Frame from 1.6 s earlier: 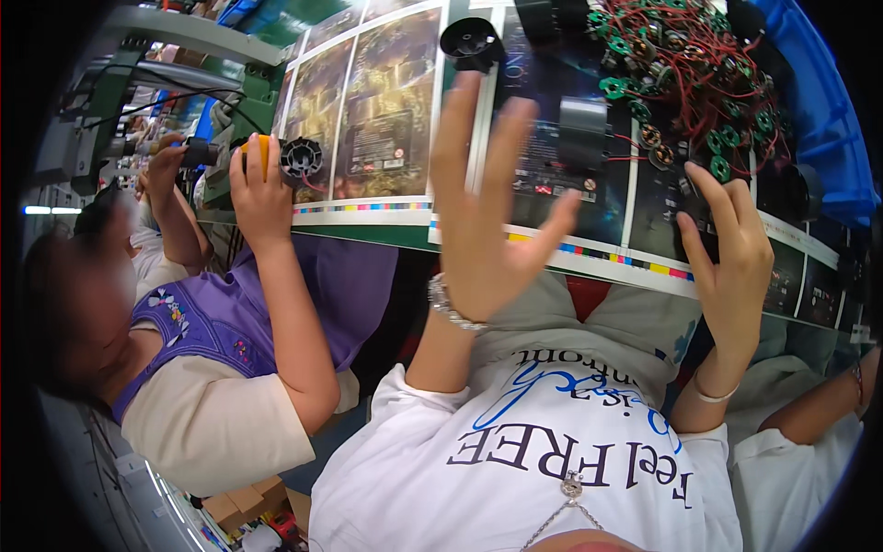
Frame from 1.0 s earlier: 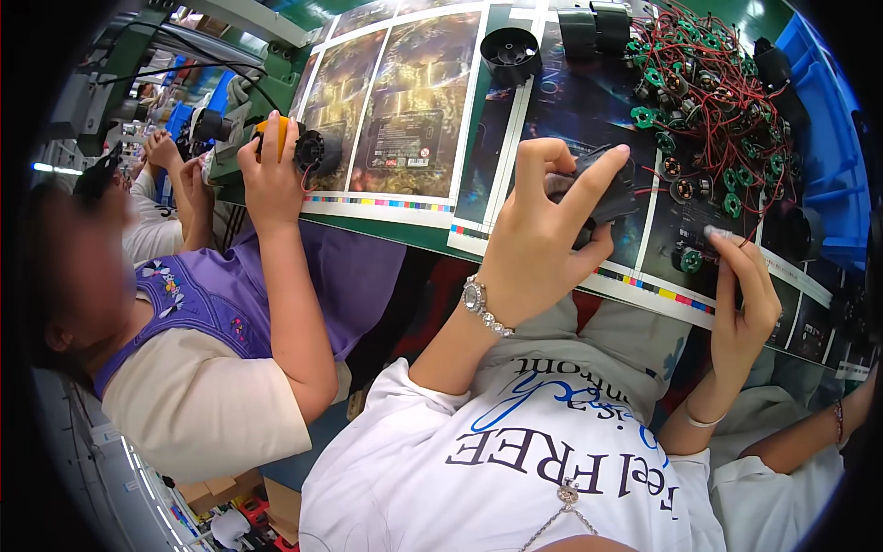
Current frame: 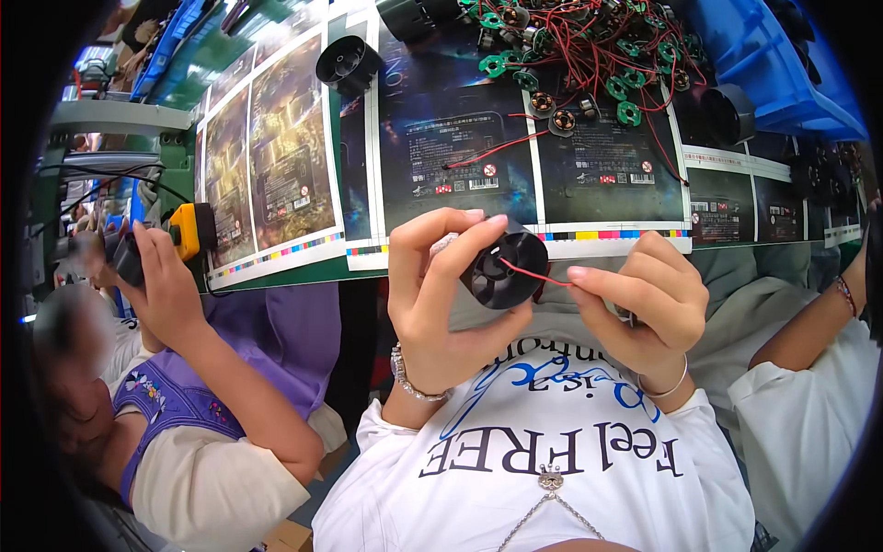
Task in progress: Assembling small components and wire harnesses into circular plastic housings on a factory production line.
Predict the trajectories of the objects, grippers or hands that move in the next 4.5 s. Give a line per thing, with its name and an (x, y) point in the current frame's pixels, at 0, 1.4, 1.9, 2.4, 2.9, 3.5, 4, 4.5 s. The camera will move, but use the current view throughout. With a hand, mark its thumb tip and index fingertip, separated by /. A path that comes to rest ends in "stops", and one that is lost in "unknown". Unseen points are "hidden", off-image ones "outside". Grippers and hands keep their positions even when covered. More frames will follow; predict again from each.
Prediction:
black round plastic housing: (504, 264) (519, 283) (537, 294) (574, 345) (583, 329) (434, 190) (250, 176) (248, 182)
green stator board with red wires: (628, 309) (575, 293) (574, 291) hidden hidden (437, 189) (322, 181) (240, 182)
green stator board with red wires: (563, 121) (563, 121) (563, 121) (563, 121) (563, 121) (563, 121) (559, 176) (568, 183)
left hand: (511, 289)/(505, 223) (516, 309)/(526, 257) (524, 314)/(538, 283) (609, 351)/(589, 313) (586, 343)/(597, 301) (414, 236)/(400, 204) (259, 197)/(234, 179) (284, 154)/(246, 126)
right hand: (576, 289)/(575, 277) (546, 296)/(542, 286) (562, 311)/(563, 287) (564, 319)/(562, 276) (579, 304)/(583, 272) (530, 207)/(509, 173) (542, 189)/(532, 155) (553, 189)/(553, 170)

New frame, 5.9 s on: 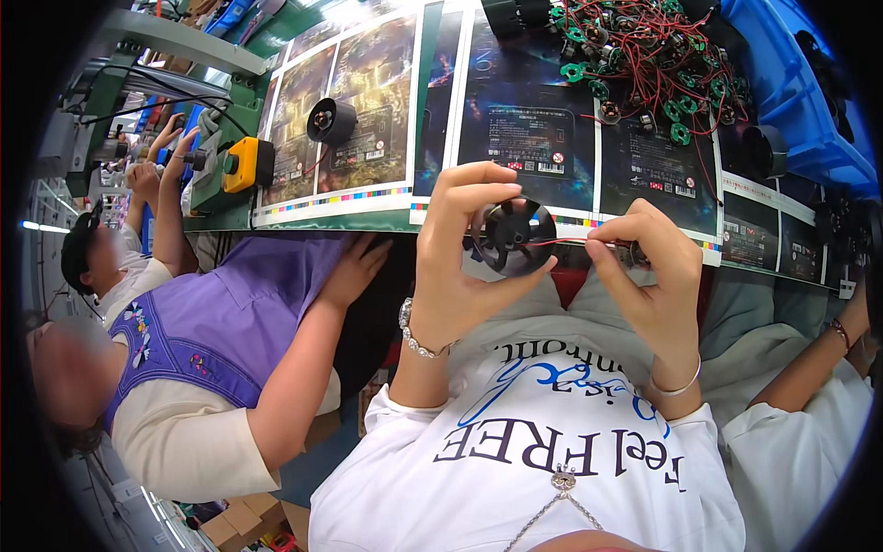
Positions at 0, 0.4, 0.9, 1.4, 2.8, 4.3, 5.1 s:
black round plastic housing: (513, 236) (554, 256) (548, 247) (606, 322) (426, 141) (327, 105) (327, 105)
black round plastic housing: (504, 17) (504, 17) (504, 17) (504, 17) (504, 17) (563, 184) (559, 196)
green stator board with red wires: (637, 254) hidden hidden hidden (420, 141) (317, 101) (317, 101)
green stator board with red wires: hidden hidden hidden hidden (661, 116) (711, 301) (699, 286)
left hand: (536, 259)/(513, 177) (549, 283)/(575, 217) (546, 280)/(547, 219) (617, 301)/(622, 273) (430, 178)/(418, 168) (554, 213)/(579, 145) (546, 235)/(559, 142)
right hand: (588, 251)/(595, 246) (572, 265)/(568, 258) (591, 260)/(580, 246) (594, 301)/(602, 276) (637, 173)/(636, 128) (663, 293)/(667, 275) (654, 279)/(649, 248)

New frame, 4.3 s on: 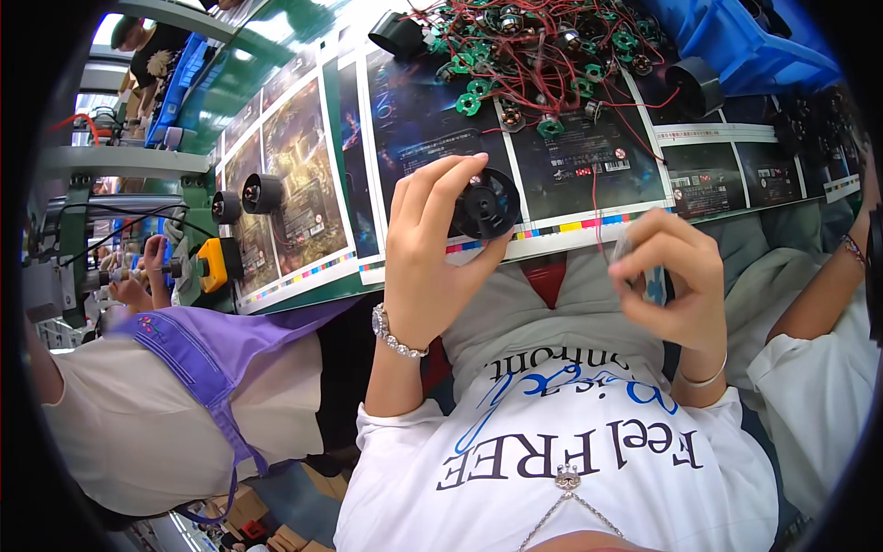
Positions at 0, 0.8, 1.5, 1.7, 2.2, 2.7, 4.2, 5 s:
black round plastic housing: (483, 204) (481, 220) (468, 229) (508, 237) (541, 250) (602, 309) (299, 185) (299, 185)
green stator board with red wires: (651, 284) (647, 278) hidden hidden hidden hidden (290, 184) (290, 184)
left hand: (491, 231)/(485, 161) (487, 256)/(460, 169) (491, 251)/(449, 174) (497, 266)/(490, 196) (530, 291)/(520, 222) (611, 312)/(600, 268) (482, 229)/(373, 155) (463, 338)/(386, 306)
right hand: (623, 275)/(617, 257) (608, 264)/(585, 239) (581, 286)/(553, 276) (563, 302)/(542, 288) (569, 271)/(562, 254) (586, 313)/(576, 272) (637, 468)/(673, 457) (650, 395)/(662, 369)

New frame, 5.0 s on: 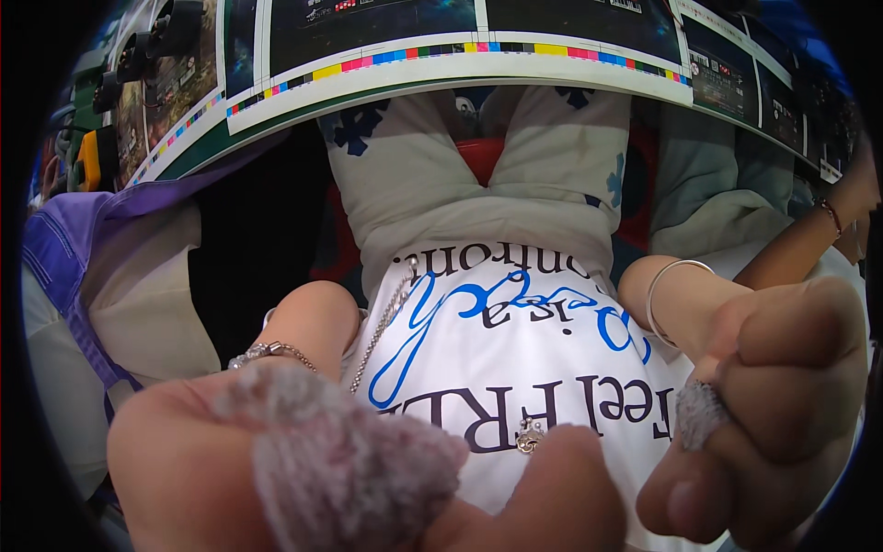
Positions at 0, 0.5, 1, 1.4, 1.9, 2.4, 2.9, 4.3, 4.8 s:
left hand: (365, 198)/(224, 138) (313, 238)/(215, 211) (274, 295)/(191, 288) (227, 370)/(163, 385) (197, 476)/(167, 516) unknown
right hand: (660, 323)/(706, 290) (688, 325)/(740, 304) (721, 317)/(770, 304) (763, 330)/(814, 322) unknown

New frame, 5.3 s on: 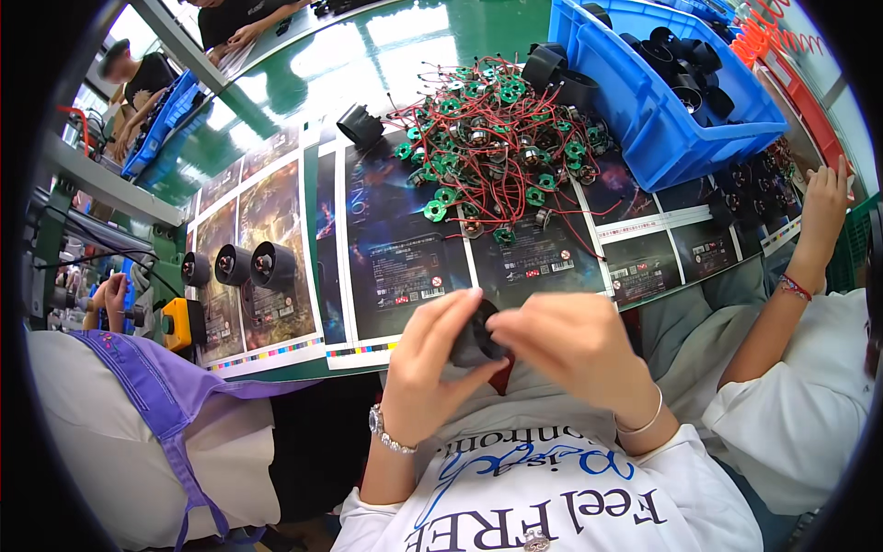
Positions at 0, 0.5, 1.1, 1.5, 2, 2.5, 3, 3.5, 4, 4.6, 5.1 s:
black round plastic housing: (476, 333) (464, 326) (459, 325) (463, 326) (463, 328) (455, 362) (434, 359) (444, 369) (475, 380) (487, 375) (496, 393)
green stator board with red wires: (542, 218) (544, 219) (548, 216) (564, 269) hidden hidden hidden hidden hidden (515, 378) hidden
left hand: (495, 364)/(487, 302) (481, 342)/(458, 289) (473, 341)/(454, 291) (475, 342)/(455, 290) (487, 346)/(448, 287) (499, 369)/(430, 325) (475, 361)/(402, 325) (473, 394)/(420, 336) (475, 394)/(482, 362) (481, 395)/(478, 355) (509, 415)/(485, 367)
right hand: (512, 341)/(502, 331) (568, 206)/(571, 198) (534, 244)/(526, 220) (550, 263)/(539, 247) (531, 336)/(538, 322) (523, 359)/(536, 343) (534, 353)/(540, 344) (541, 355)/(542, 346) (531, 363)/(517, 357) (519, 387)/(504, 368) (522, 405)/(511, 373)

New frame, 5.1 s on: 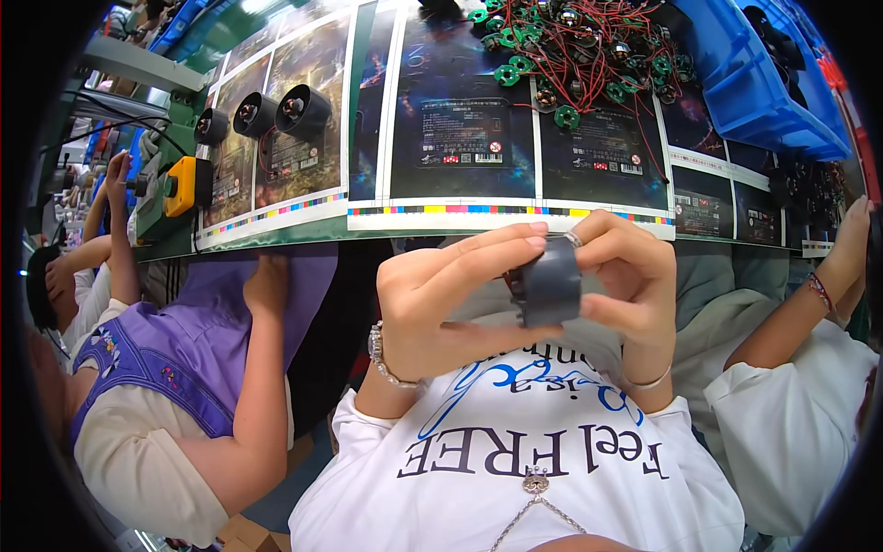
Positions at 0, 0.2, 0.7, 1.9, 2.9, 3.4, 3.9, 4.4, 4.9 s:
black round plastic housing: (549, 280) (585, 300) (597, 282) (530, 248) (590, 212) (452, 186) (292, 70) stops
black round plastic housing: (440, 7) (440, 7) (440, 7) (440, 7) (440, 7) (440, 7) (440, 7) outside (435, 68)
green stator board with red wires: hidden hidden hidden (564, 250) (596, 202) (452, 186) (285, 69) stops
green stator board with red wires: (545, 101) (545, 101) (545, 101) (545, 101) (545, 101) (545, 101) (545, 101) (573, 171) (649, 186)
left hand: (549, 313)/(542, 246) (619, 321)/(605, 242) (631, 301)/(612, 226) (531, 281)/(504, 166) (566, 319)/(552, 206) (454, 225)/(426, 159) (318, 130)/(258, 91) outside (466, 95)/(450, 11)
right hand: (563, 307)/(564, 264) (576, 276)/(560, 230) (575, 268)/(557, 213) (561, 272)/(581, 229) (555, 273)/(569, 235) (530, 241)/(519, 215) (556, 227)/(555, 183) (546, 168)/(552, 138) (622, 194)/(646, 169)

